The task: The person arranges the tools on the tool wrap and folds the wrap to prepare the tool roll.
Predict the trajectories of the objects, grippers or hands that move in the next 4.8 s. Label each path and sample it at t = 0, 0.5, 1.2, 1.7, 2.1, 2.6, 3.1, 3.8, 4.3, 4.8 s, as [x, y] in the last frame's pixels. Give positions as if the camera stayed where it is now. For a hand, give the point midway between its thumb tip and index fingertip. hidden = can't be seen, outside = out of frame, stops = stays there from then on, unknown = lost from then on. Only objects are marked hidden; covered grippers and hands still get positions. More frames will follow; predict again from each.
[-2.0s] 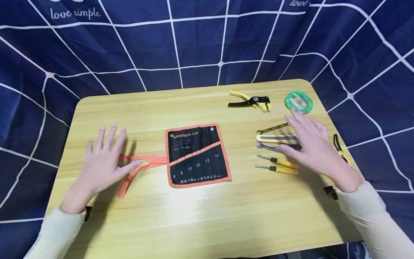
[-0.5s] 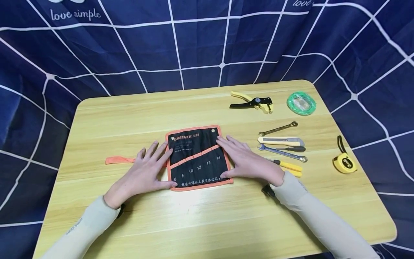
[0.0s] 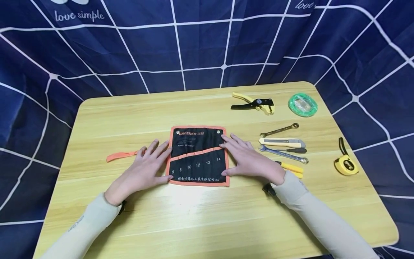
black tool wrap with orange trim: [199, 155] [197, 154] [197, 153] [196, 148] [194, 144] [195, 143] stops
left hand: [178, 162] [175, 160] [169, 157] [176, 153] stops
right hand: [227, 160] [226, 156] [229, 148] [229, 149] [230, 148] [230, 146] [229, 151] [231, 153] [247, 148] [271, 145]

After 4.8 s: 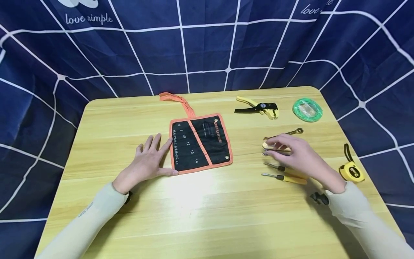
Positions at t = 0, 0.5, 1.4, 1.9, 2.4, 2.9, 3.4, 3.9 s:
pale yellow utility knife: [282, 147] [282, 147] [287, 146] [286, 146] [282, 144] [268, 144] [254, 149] [243, 151]
right hand: [274, 149] [293, 148] [303, 148] [302, 149] [296, 147] [282, 148] [269, 152] [258, 153]

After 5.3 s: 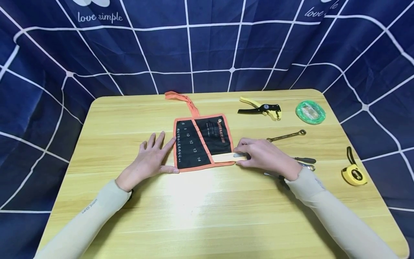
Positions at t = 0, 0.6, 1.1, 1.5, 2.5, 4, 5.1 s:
pale yellow utility knife: [226, 158] [218, 158] stops
silver combination wrench: [304, 165] [304, 165] [304, 165] [304, 165] [304, 165] [304, 165] [293, 158]
right hand: [241, 159] [232, 158] [226, 158] [226, 159] [225, 159] [296, 157] [301, 163]

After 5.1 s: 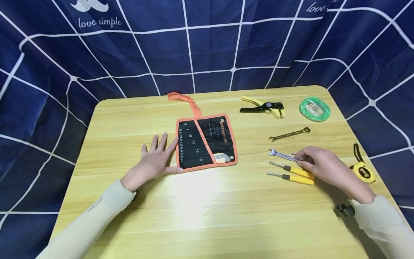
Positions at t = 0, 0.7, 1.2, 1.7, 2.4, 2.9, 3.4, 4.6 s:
silver combination wrench: [291, 158] [289, 154] [279, 147] [262, 142] [241, 143] [234, 147] [224, 147] [217, 146]
right hand: [304, 162] [305, 159] [293, 151] [274, 145] [254, 143] [245, 146] [237, 144] [229, 147]

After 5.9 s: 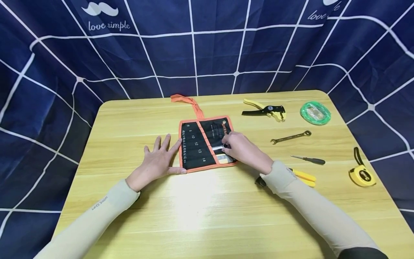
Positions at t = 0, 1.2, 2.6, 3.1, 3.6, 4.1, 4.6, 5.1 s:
right hand: [228, 146] [234, 145] [304, 127] [314, 131] [314, 133] [315, 136] stops

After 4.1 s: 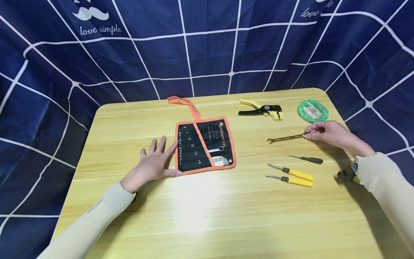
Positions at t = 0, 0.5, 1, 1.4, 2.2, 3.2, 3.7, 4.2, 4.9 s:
gold combination wrench: [288, 137] [286, 139] [285, 136] [280, 128] [245, 129] [226, 139] [220, 142] [216, 142] [212, 142]
right hand: [313, 135] [313, 138] [314, 135] [307, 130] [272, 126] [252, 134] [245, 137] [237, 139] [230, 141]

